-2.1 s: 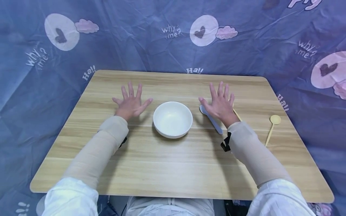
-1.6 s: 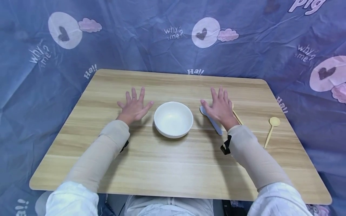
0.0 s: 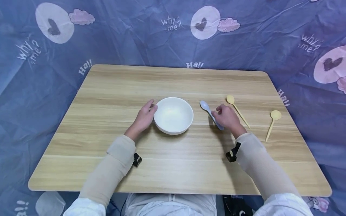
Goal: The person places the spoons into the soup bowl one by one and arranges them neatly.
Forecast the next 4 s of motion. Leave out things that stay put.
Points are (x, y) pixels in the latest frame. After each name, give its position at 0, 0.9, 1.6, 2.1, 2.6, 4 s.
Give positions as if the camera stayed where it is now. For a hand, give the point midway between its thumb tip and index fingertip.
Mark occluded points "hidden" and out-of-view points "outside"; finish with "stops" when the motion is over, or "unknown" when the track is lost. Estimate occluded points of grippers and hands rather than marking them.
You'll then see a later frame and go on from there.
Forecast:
light blue plastic spoon: (210, 113) (211, 114) (210, 113) (212, 111) (215, 108) (215, 100)
right hand: (219, 111) (220, 121) (220, 121) (223, 116) (226, 109) (228, 97)

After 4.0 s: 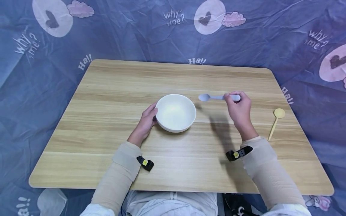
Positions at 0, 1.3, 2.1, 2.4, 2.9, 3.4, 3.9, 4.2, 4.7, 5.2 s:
light blue plastic spoon: (218, 98) (206, 105) (191, 112) (189, 113) (186, 113) (184, 113) stops
right hand: (232, 95) (217, 102) (203, 108) (201, 108) (197, 109) (196, 109) (197, 109) (201, 109) (214, 110) (224, 113)

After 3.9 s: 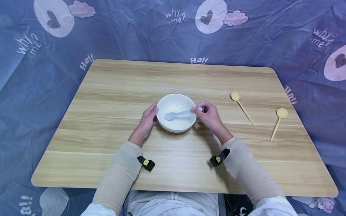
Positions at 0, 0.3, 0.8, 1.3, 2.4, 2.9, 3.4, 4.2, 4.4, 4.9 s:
right hand: (198, 109) (202, 109) (215, 110) (226, 113) (251, 114) (256, 115) (256, 117) stops

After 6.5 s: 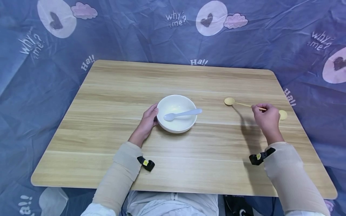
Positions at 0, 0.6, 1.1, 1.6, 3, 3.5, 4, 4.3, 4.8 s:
yellow long-handled spoon: (245, 105) (247, 104) (248, 103) (247, 103) (235, 95) (224, 98) (212, 101) (206, 103) (195, 109)
right hand: (260, 107) (263, 103) (262, 100) (262, 98) (250, 90) (240, 93) (227, 96) (219, 99) (208, 103)

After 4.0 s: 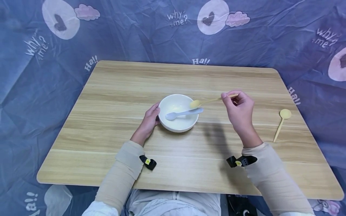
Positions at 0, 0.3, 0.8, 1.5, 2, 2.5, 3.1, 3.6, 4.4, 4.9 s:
yellow long-handled spoon: (214, 100) (207, 102) (197, 108) (188, 114) (186, 119) stops
right hand: (228, 95) (220, 97) (209, 102) (200, 110) (199, 117) (200, 119) (206, 118) (224, 114) (252, 115) (262, 120)

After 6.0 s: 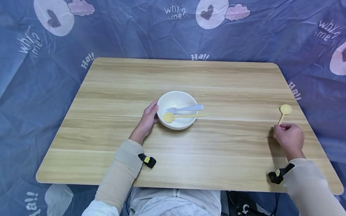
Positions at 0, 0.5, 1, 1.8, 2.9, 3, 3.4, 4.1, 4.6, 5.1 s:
yellow long-handled spoon: (281, 121) (281, 120) (278, 120) (278, 119) (277, 112) (278, 112) (276, 110) (267, 108) (258, 103) (248, 98)
right hand: (283, 127) (284, 131) (285, 133) (285, 132) (294, 116) (295, 115) (295, 110) (287, 104) (277, 98) (266, 93)

